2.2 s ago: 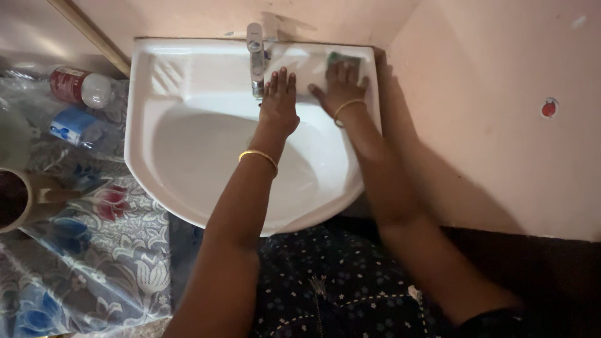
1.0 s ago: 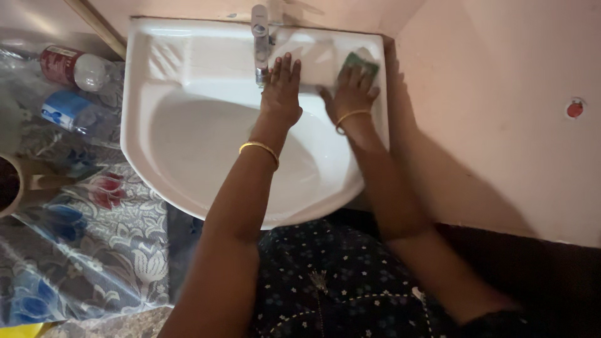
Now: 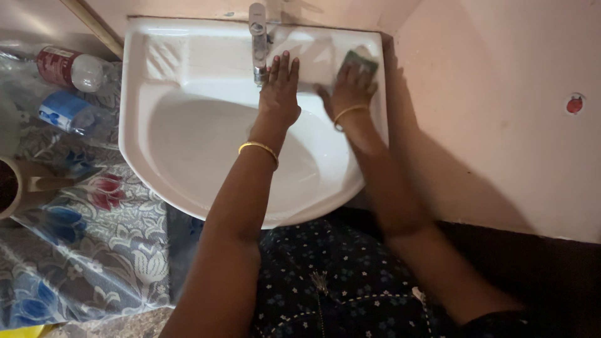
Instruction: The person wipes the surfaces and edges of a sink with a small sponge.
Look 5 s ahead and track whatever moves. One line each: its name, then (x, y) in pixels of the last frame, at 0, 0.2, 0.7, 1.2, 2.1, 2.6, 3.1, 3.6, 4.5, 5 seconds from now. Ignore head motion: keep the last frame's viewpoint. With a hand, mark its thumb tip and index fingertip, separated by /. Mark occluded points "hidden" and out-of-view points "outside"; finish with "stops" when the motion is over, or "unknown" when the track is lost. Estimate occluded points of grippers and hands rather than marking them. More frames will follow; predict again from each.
small green sponge: (360, 65) (342, 54) (330, 52) (362, 75) (337, 137) (323, 173) (299, 192) (264, 204) (288, 198) (223, 200)
left hand: (289, 95)/(294, 57) (291, 95)/(295, 57) (291, 96)/(295, 58) (294, 112)/(294, 65) (206, 184)/(204, 184) (207, 185)/(205, 187) (207, 186)/(205, 186) (207, 184)/(205, 184) (208, 191)/(205, 189) (207, 182)/(191, 161)
right hand: (316, 84)/(349, 58) (305, 86)/(333, 56) (302, 88)/(323, 54) (332, 99)/(355, 75) (306, 194)/(311, 192) (326, 182)/(314, 176) (304, 198)/(302, 195) (272, 206)/(269, 203) (298, 204)/(296, 197) (227, 205)/(229, 199)

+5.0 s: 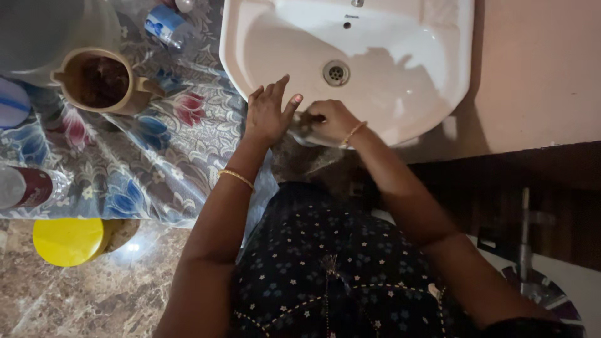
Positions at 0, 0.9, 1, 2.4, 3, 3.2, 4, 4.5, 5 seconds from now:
small green sponge: (303, 123) (361, 131) (417, 108) (425, 102) (400, 127) (402, 130) (312, 131) (256, 87) (243, 79)
left hand: (299, 97)/(285, 75) (298, 98)/(285, 84) (298, 100)/(285, 86) (297, 108)/(283, 102) (396, 136)/(397, 122) (399, 137)/(394, 126) (317, 141)/(314, 124) (283, 112)/(258, 78) (273, 106)/(244, 72)
right hand: (307, 129)/(308, 123) (366, 139)/(365, 132) (413, 115)/(412, 112) (422, 107)/(421, 105) (402, 111)/(396, 112) (414, 102)/(410, 100) (405, 99)/(407, 100) stops

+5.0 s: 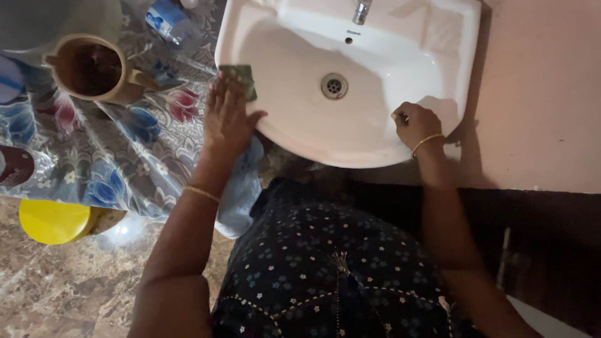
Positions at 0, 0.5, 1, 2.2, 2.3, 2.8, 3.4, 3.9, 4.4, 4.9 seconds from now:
small green sponge: (239, 81) (249, 99) (245, 87) (245, 23) (246, 26) (245, 33) (244, 46) (244, 41) (258, 0) outside
left hand: (266, 111)/(239, 74) (287, 125)/(249, 91) (282, 120)/(240, 84) (279, 53)/(245, 17) (278, 57)/(244, 22) (274, 61)/(244, 26) (281, 76)/(244, 40) (278, 74)/(244, 38) (290, 29)/outside outside
right hand: (394, 116)/(396, 117) (396, 117)/(397, 116) (399, 116)/(399, 115) (397, 112)/(400, 111) (397, 111)/(401, 111) (399, 109)/(401, 108) (402, 109)/(404, 108) (409, 107)/(409, 104) (419, 101)/(423, 99) (420, 99)/(426, 98)

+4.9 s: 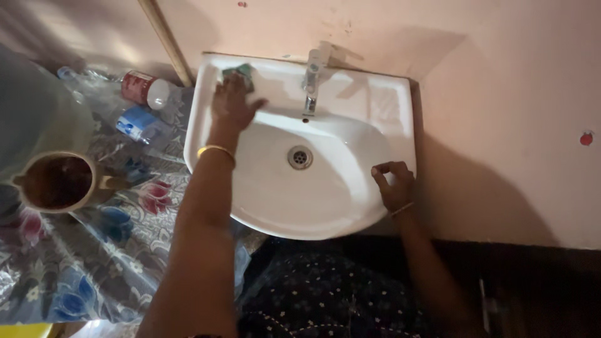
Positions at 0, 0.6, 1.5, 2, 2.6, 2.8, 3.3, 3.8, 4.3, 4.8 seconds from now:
small green sponge: (238, 77) (254, 72) (250, 70) (239, 72) (229, 69) (281, 76) (268, 74) (287, 79) (266, 82) (272, 84)
left hand: (264, 97)/(233, 70) (283, 91)/(251, 70) (286, 88)/(255, 70) (272, 86)/(238, 66) (259, 81)/(224, 65) (307, 97)/(283, 71) (291, 99)/(273, 80) (308, 106)/(292, 84) (292, 103)/(269, 80) (298, 105)/(278, 86)

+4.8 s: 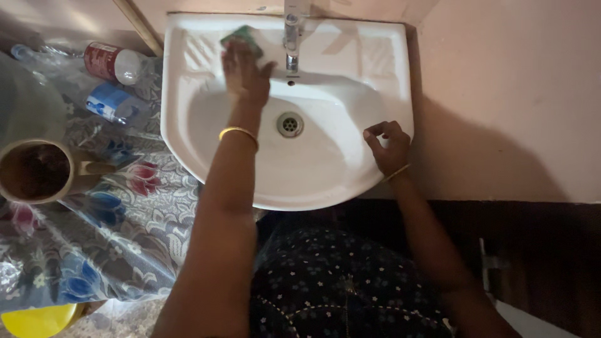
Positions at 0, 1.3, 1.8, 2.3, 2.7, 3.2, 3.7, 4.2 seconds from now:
small green sponge: (242, 41) (245, 35) (188, 76) (199, 147) (189, 104) (220, 172) (247, 196) (197, 165)
left hand: (274, 64)/(250, 43) (256, 54)/(246, 32) (207, 96)/(183, 72) (228, 161)/(195, 140) (222, 124)/(183, 99) (250, 189)/(215, 166) (173, 220)/(165, 205) (177, 227)/(172, 212)
right hand: (366, 133)/(369, 131) (368, 133)/(371, 132) (368, 130)/(371, 128) (369, 127)/(372, 127) (370, 125)/(373, 125) (286, 166)/(280, 144) (256, 216)/(246, 183) (206, 167)/(192, 154)

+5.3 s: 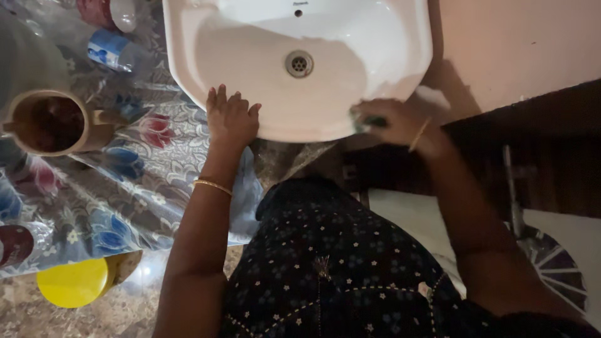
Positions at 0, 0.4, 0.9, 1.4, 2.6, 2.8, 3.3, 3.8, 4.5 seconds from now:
small green sponge: (364, 119) (279, 131) (383, 101) (341, 117) (364, 96) (399, 54) (413, 23) outside outside
left hand: (258, 105)/(244, 104) (255, 104)/(244, 103) (256, 102)/(244, 101) (255, 100)/(246, 98) (255, 95)/(245, 97) (253, 91)/(244, 93) (253, 99)/(247, 93) (249, 98)/(237, 84) (242, 103)/(235, 90)
right hand: (363, 132)/(355, 123) (282, 139)/(272, 132) (380, 101)/(380, 99) (332, 117)/(330, 114) (367, 112)/(353, 99) (392, 77)/(380, 65) (382, 49)/(408, 22) (365, 5)/outside outside

